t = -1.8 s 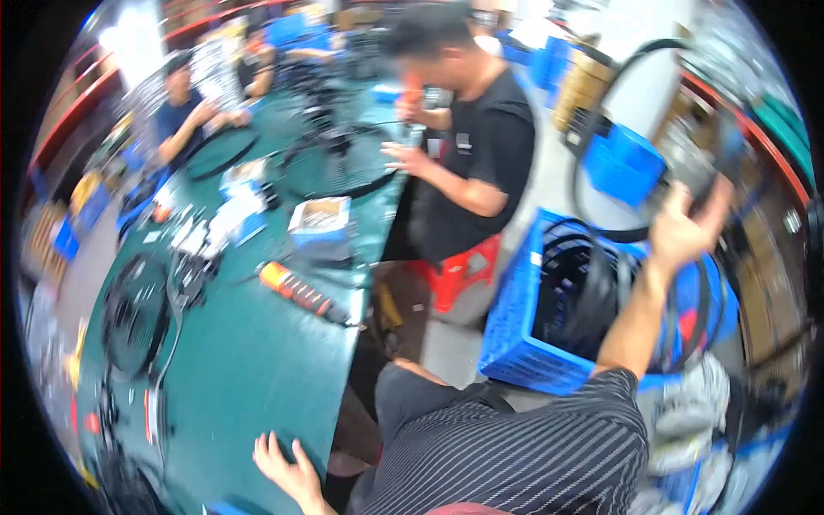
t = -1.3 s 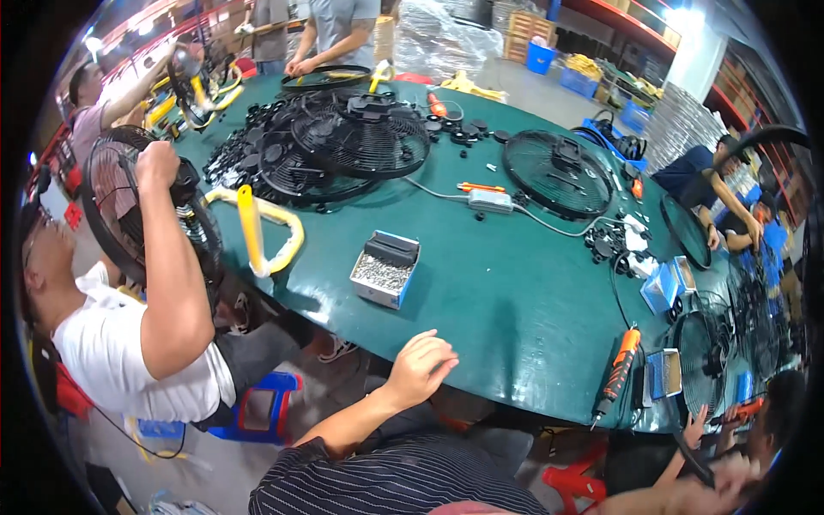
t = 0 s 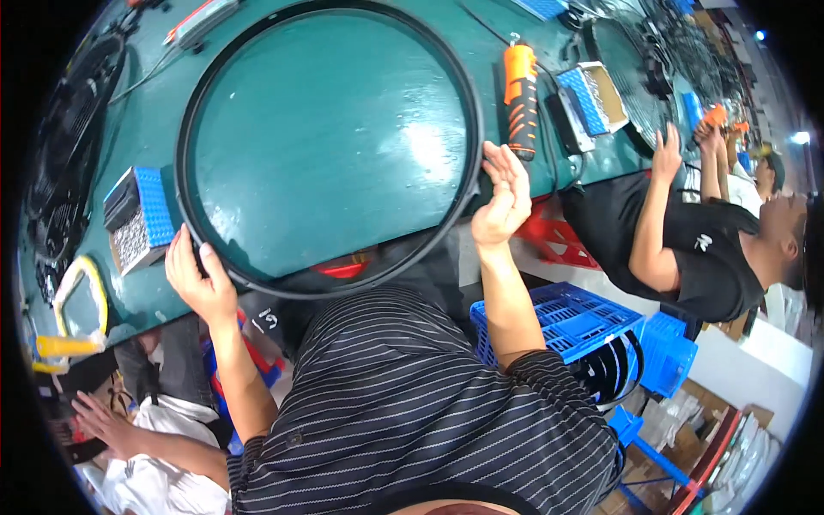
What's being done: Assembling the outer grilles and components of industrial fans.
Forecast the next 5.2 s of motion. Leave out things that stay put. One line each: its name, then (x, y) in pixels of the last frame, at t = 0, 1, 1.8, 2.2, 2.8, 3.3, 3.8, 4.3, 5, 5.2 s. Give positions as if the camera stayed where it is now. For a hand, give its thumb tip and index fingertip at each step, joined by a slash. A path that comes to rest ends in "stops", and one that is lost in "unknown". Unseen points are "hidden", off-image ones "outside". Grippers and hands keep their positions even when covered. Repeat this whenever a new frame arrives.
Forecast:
black plastic fan rim ring: (330, 148) (324, 144) (315, 148) (327, 174) (383, 132) (332, 141) (267, 110) (152, 162) (242, 114) (302, 133)
left hand: (205, 244)/(185, 224) (217, 251)/(184, 224) (229, 247)/(191, 223) (229, 262)/(190, 243) (207, 254)/(203, 225) (170, 169)/(191, 141) (124, 189)/(136, 238) (152, 305)/(152, 318) (239, 268)/(212, 247) (256, 220)/(229, 210)
right hand: (508, 181)/(505, 144) (476, 167)/(490, 145) (475, 160)/(494, 136) (505, 158)/(517, 120) (568, 138)/(579, 97) (556, 105)/(567, 63) (426, 301)/(417, 298) (327, 264)/(321, 227) (387, 259)/(392, 232) (385, 257)/(389, 235)

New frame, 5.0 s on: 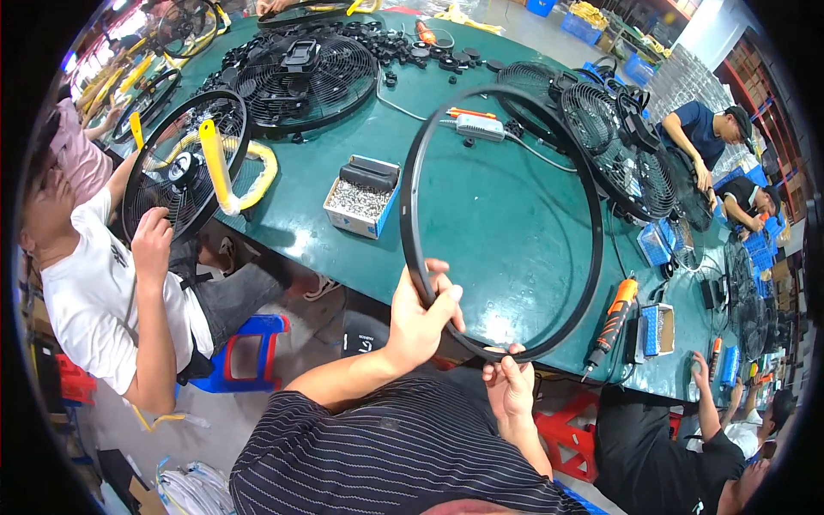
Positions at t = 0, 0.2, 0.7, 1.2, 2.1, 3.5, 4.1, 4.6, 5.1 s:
black plastic fan rim ring: (502, 221) (503, 257) (499, 263) (495, 264) (500, 260) (500, 260) (500, 260) (500, 260) (496, 267)
black fan grille with fitted rim: (618, 151) (618, 151) (618, 151) (618, 151) (620, 137) (491, 75) (384, 74) (397, 75) (397, 75)
left hand: (454, 293)/(442, 268) (439, 280)/(418, 258) (421, 281)/(394, 245) (413, 283)/(394, 252) (390, 272)/(377, 245) (416, 279)/(410, 260) (416, 285)/(414, 269) (403, 283)/(402, 272) (383, 262)/(384, 245)
right hand: (505, 360)/(513, 349) (498, 361)/(504, 351) (522, 382)/(523, 370) (584, 304)/(599, 283) (626, 160)/(663, 160) (517, 45)/(550, 34) (397, 48)/(429, 36) (449, 130)/(474, 95) (566, 302)/(593, 290)

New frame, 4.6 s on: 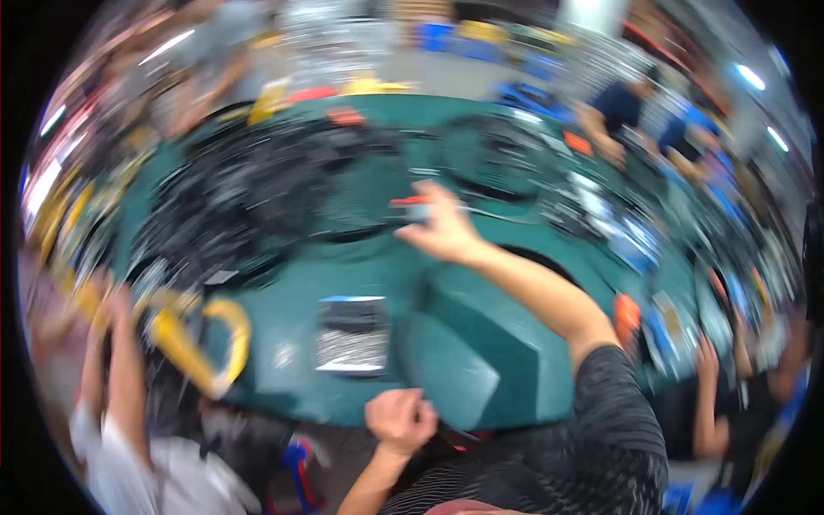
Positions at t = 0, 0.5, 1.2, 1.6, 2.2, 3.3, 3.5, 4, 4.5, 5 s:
black plastic fan rim ring: (496, 341) (496, 345) (492, 343) (499, 345) (500, 345) (484, 361) (484, 361) (484, 346) (482, 343) (488, 351)
black wire fan grille with motor housing: hidden (642, 224) (642, 224) (622, 226) (667, 192) (542, 366) (534, 366) (494, 343) stops
left hand: (420, 403)/(416, 394) (393, 389)/(388, 374) (391, 390)/(379, 372) (400, 392)/(389, 376) (403, 396)/(388, 377) (491, 467)/(517, 357) (485, 431)/(500, 349) (418, 398)/(406, 372) (418, 395)/(407, 373) (426, 393)/(412, 367)
right hand: (406, 233)/(418, 185) (573, 350)/(593, 327) (615, 272)/(638, 254) (607, 222)/(609, 216) (681, 196)/(692, 203) (613, 403)/(621, 309) (602, 388)/(599, 306) (548, 363)/(531, 301) (550, 361)/(527, 303) (542, 362)/(525, 296)

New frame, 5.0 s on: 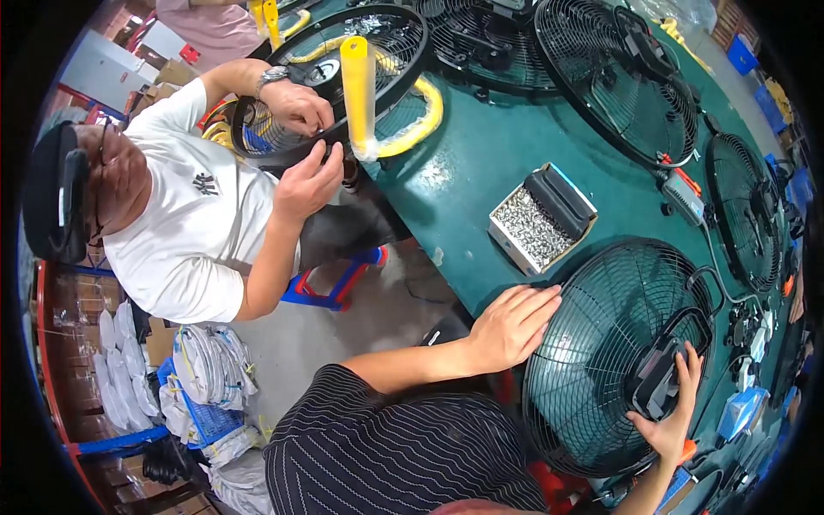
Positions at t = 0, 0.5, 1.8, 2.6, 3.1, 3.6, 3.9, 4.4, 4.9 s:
orange and black electric screwdriver: (688, 452) (688, 452) (688, 452) (688, 452) (655, 459) outside outside outside outside
left hand: (540, 329)/(557, 298) (567, 326)/(568, 278) (537, 218)/(550, 193) (524, 232)/(534, 202) (497, 176)/(506, 153) (507, 201)/(506, 199) (529, 201)/(531, 194) (586, 479)/(594, 481) (584, 484)/(588, 482)
right hand: (627, 414)/(679, 352) (679, 448)/(686, 432) (595, 473)/(627, 462) (584, 466)/(631, 461) (642, 452)/(659, 460) outside/(681, 509) outside outside outside

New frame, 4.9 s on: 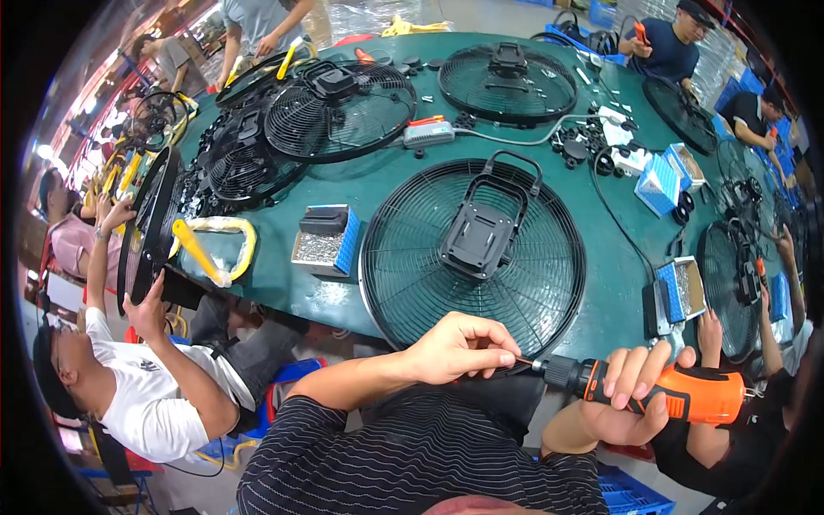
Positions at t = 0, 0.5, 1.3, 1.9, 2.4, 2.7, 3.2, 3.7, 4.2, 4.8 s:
black plastic fan rim ring: (472, 268) (472, 268) (477, 285) (482, 286) (474, 285) (475, 284) (477, 283) (478, 275) (475, 276) (477, 255)
black wire fan grille with motor housing: (474, 261) (474, 261) (478, 284) (483, 286) (475, 285) (476, 283) (479, 282) (479, 273) (476, 273) (477, 251)
orange and black electric screwdriver: (644, 388) (680, 365) (660, 294) (652, 283) (648, 273) (650, 277) (651, 283) (670, 309) (652, 344) (636, 339)
small silver screw: (521, 359) (566, 347) hidden hidden hidden hidden hidden hidden hidden hidden
left hand: (508, 360)/(515, 357) (557, 344)/(564, 335) (579, 298)/(611, 289) (577, 301)/(575, 309) (577, 301)/(575, 301) (573, 301)/(577, 307) (576, 302)/(582, 309) (582, 296)/(598, 283) (444, 386)/(455, 333) (447, 348)/(466, 300)
right hand: (663, 401)/(688, 348) (707, 398)/(733, 337) (628, 281)/(654, 254) (606, 276)/(633, 248) (601, 280)/(624, 242) (590, 291)/(596, 274) (588, 307)/(596, 274) (663, 328)/(681, 273) (643, 330)/(663, 309) (626, 321)/(651, 302)

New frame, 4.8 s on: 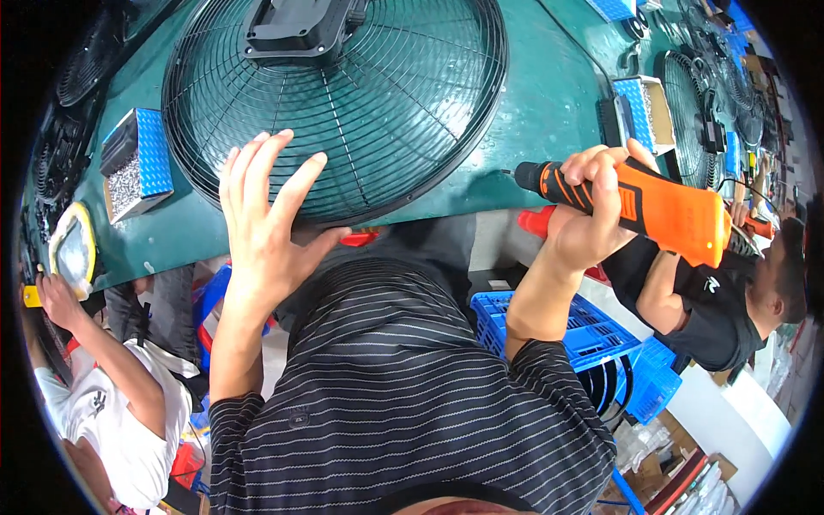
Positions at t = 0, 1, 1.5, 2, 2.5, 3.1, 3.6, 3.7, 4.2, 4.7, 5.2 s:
black wire fan grille with motor housing: (331, 75) (322, 70) (322, 70) (322, 70) (322, 70) (322, 70) (322, 70) (327, 85) (325, 87) stops
orange and black electric screwdriver: (624, 201) (613, 186) (616, 177) (648, 255) (580, 314) (580, 314) (586, 278) (580, 253) (535, 195) (487, 224) (475, 236)
small silver screw: hidden hidden hidden (221, 189) (379, 264) (403, 262) (414, 214) (396, 195) (360, 185) (343, 195) (340, 196)
left hand: (326, 229)/(321, 157) (132, 164)/(118, 154) (148, 170)/(144, 170) (222, 199)/(208, 193) (381, 276)/(369, 259) (400, 271)/(391, 256) (400, 223)/(398, 203) (400, 207)/(392, 187) (392, 222)/(383, 179) (352, 233)/(335, 167) (354, 233)/(337, 167)
right hand: (602, 165)/(637, 140) (590, 158)/(622, 130) (602, 150)/(623, 129) (672, 268)/(689, 188) (643, 368)/(686, 251) (595, 368)/(646, 278) (550, 325)/(628, 238) (524, 287)/(596, 194) (457, 224)/(502, 104) (450, 265)/(482, 155) (426, 284)/(413, 217)

